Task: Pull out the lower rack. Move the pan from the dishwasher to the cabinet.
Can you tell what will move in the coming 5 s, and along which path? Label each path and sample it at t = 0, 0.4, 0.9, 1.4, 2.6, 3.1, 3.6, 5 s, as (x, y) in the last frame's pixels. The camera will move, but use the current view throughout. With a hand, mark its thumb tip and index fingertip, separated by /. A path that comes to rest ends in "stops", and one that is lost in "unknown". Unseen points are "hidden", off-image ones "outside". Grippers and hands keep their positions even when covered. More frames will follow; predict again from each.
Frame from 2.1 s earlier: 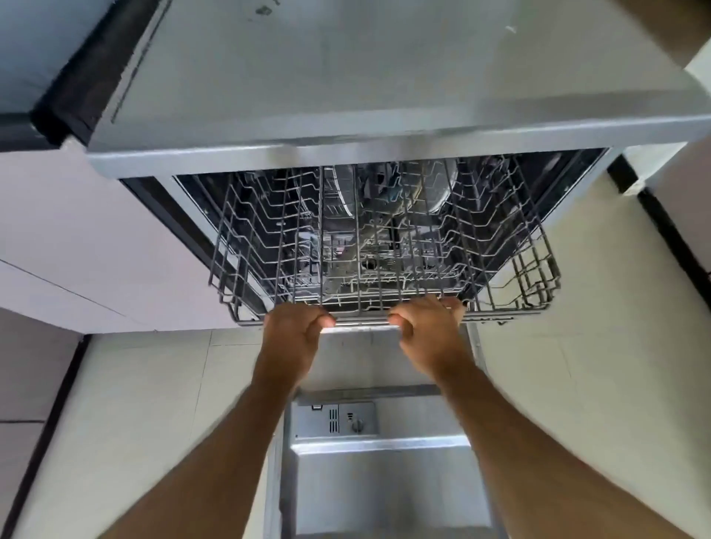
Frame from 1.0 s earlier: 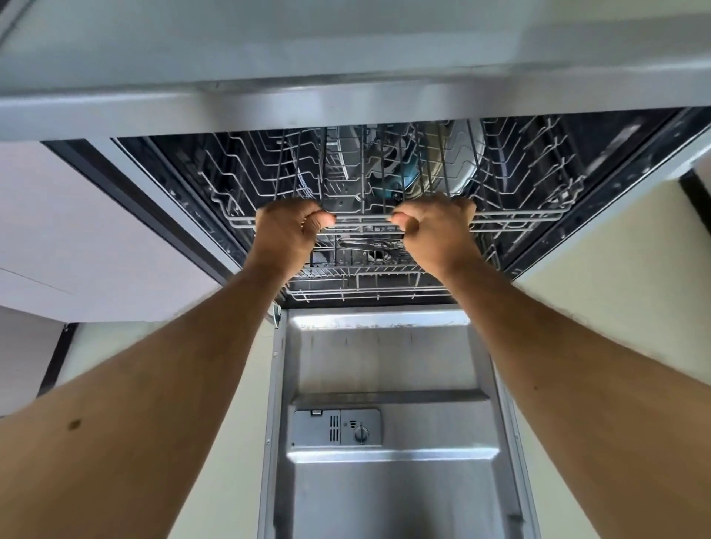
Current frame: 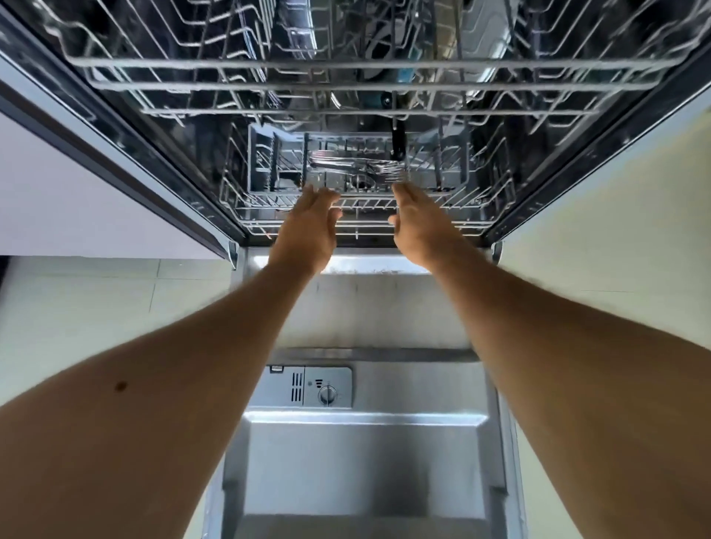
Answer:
lower wire dishwasher rack with cutlery tray: (364, 161) (370, 167) (369, 223) (358, 315) (364, 431) (368, 411) (344, 394) (344, 394)
teal frying pan with black handle: (391, 61) (391, 61) (391, 61) (391, 61) (391, 61) (391, 61) (391, 61) (383, 287)
left hand: (333, 211)/(336, 193) (345, 204)/(347, 205) (341, 283)/(345, 287) (336, 393)/(344, 395) outside outside (364, 447)/(361, 414) unknown
right hand: (400, 216)/(399, 177) (403, 211)/(393, 206) (395, 292)/(392, 291) (405, 402)/(394, 388) outside outside (415, 429)/(424, 409) unknown

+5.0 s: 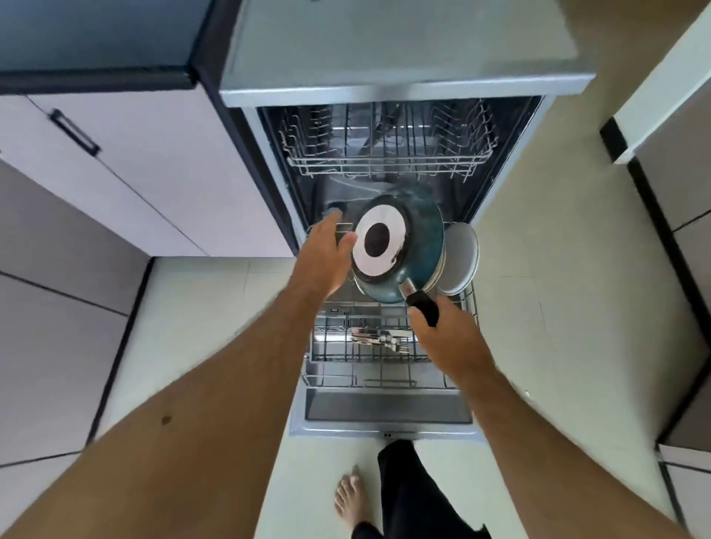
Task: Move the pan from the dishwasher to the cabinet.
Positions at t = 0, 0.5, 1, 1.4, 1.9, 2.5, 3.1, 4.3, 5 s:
teal frying pan with black handle: (396, 244) (274, 258) (3, 174) outside hidden hidden hidden hidden hidden
left hand: (351, 232)/(335, 211) (199, 244)/(185, 222) outside outside unknown
right hand: (414, 310)/(421, 310) (351, 373)/(371, 358) (169, 279)/(207, 238) outside outside unknown

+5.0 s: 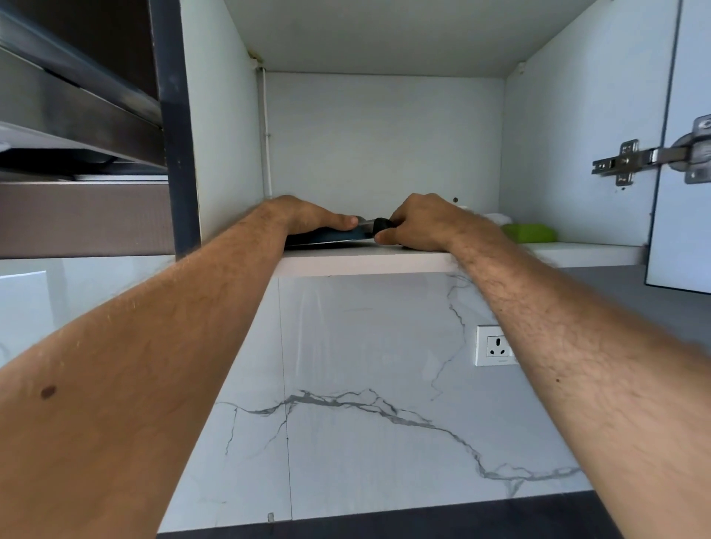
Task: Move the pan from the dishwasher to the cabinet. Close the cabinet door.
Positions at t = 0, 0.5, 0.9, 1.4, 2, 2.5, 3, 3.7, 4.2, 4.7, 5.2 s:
left hand: (360, 224)/(310, 227) (362, 216)/(300, 216) (354, 233)/(296, 218) (361, 179)/(314, 161) (441, 291)/(441, 262) (605, 522)/(606, 461) unknown
right hand: (375, 236)/(391, 241) (412, 240)/(408, 233) (407, 239)/(399, 231) (405, 211)/(412, 209) (582, 265)/(589, 272) outside unknown

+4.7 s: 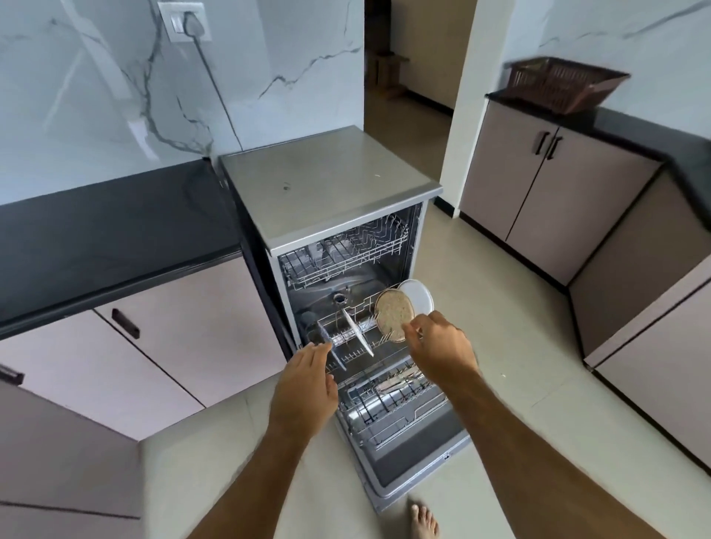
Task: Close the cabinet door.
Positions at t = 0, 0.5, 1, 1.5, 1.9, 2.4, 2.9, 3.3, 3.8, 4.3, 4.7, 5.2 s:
left hand: (330, 376)/(325, 344) (339, 338)/(332, 313) (250, 269)/(234, 239) outside outside outside unknown
right hand: (404, 321)/(413, 329) (403, 291)/(409, 295) (314, 246)/(318, 250) outside outside outside unknown

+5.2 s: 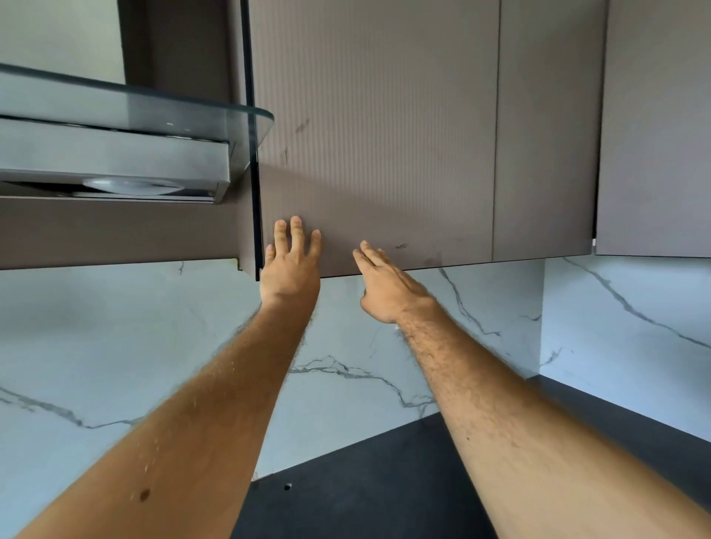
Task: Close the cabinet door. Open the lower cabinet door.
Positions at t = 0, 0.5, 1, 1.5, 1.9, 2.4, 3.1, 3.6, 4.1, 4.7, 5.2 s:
left hand: (301, 264)/(312, 223) (374, 284)/(364, 241) (452, 368)/(451, 324) outside/(613, 493) outside outside outside outside outside unknown
right hand: (373, 290)/(359, 245) (437, 305)/(430, 252) (562, 388)/(550, 333) outside outside outside outside outside unknown

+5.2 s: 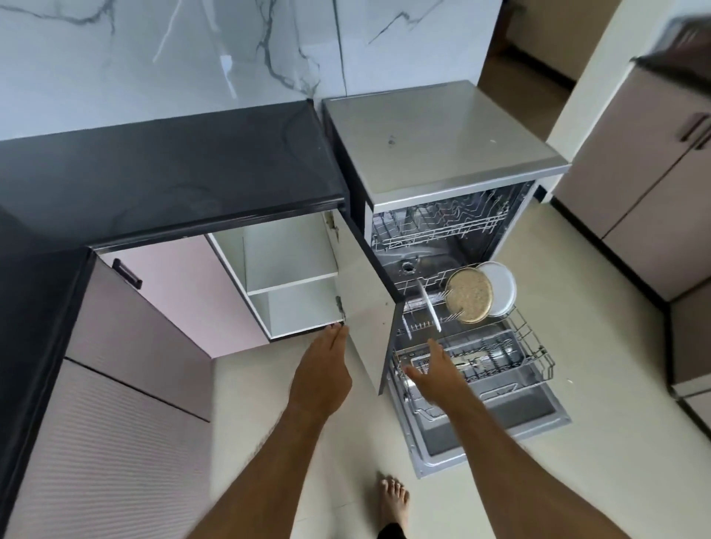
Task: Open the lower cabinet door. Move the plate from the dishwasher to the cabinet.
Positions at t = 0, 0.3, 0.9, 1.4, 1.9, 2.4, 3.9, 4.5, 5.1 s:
dark speckled plate: (405, 325) (405, 325) (405, 325) (405, 325) (394, 307) (406, 311) (380, 430) (279, 420) (204, 333)
cream white plate: (429, 304) (429, 304) (429, 304) (429, 304) (424, 295) (445, 295) (441, 389) (364, 363) (283, 300)
left hand: (334, 358)/(341, 321) (377, 381)/(387, 339) (446, 322)/(445, 296) (426, 325)/(405, 318) (410, 317)/(391, 314) (417, 321)/(409, 327) (358, 517)/(371, 458) (275, 537)/(293, 449) (156, 396)/(199, 354)
right hand: (402, 367)/(432, 341) (425, 379)/(449, 352) (462, 314)/(470, 298) (444, 314)/(449, 308) (426, 311)/(430, 305) (448, 310)/(449, 314) (446, 413)/(445, 403) (370, 383)/(366, 373) (275, 317)/(277, 313)

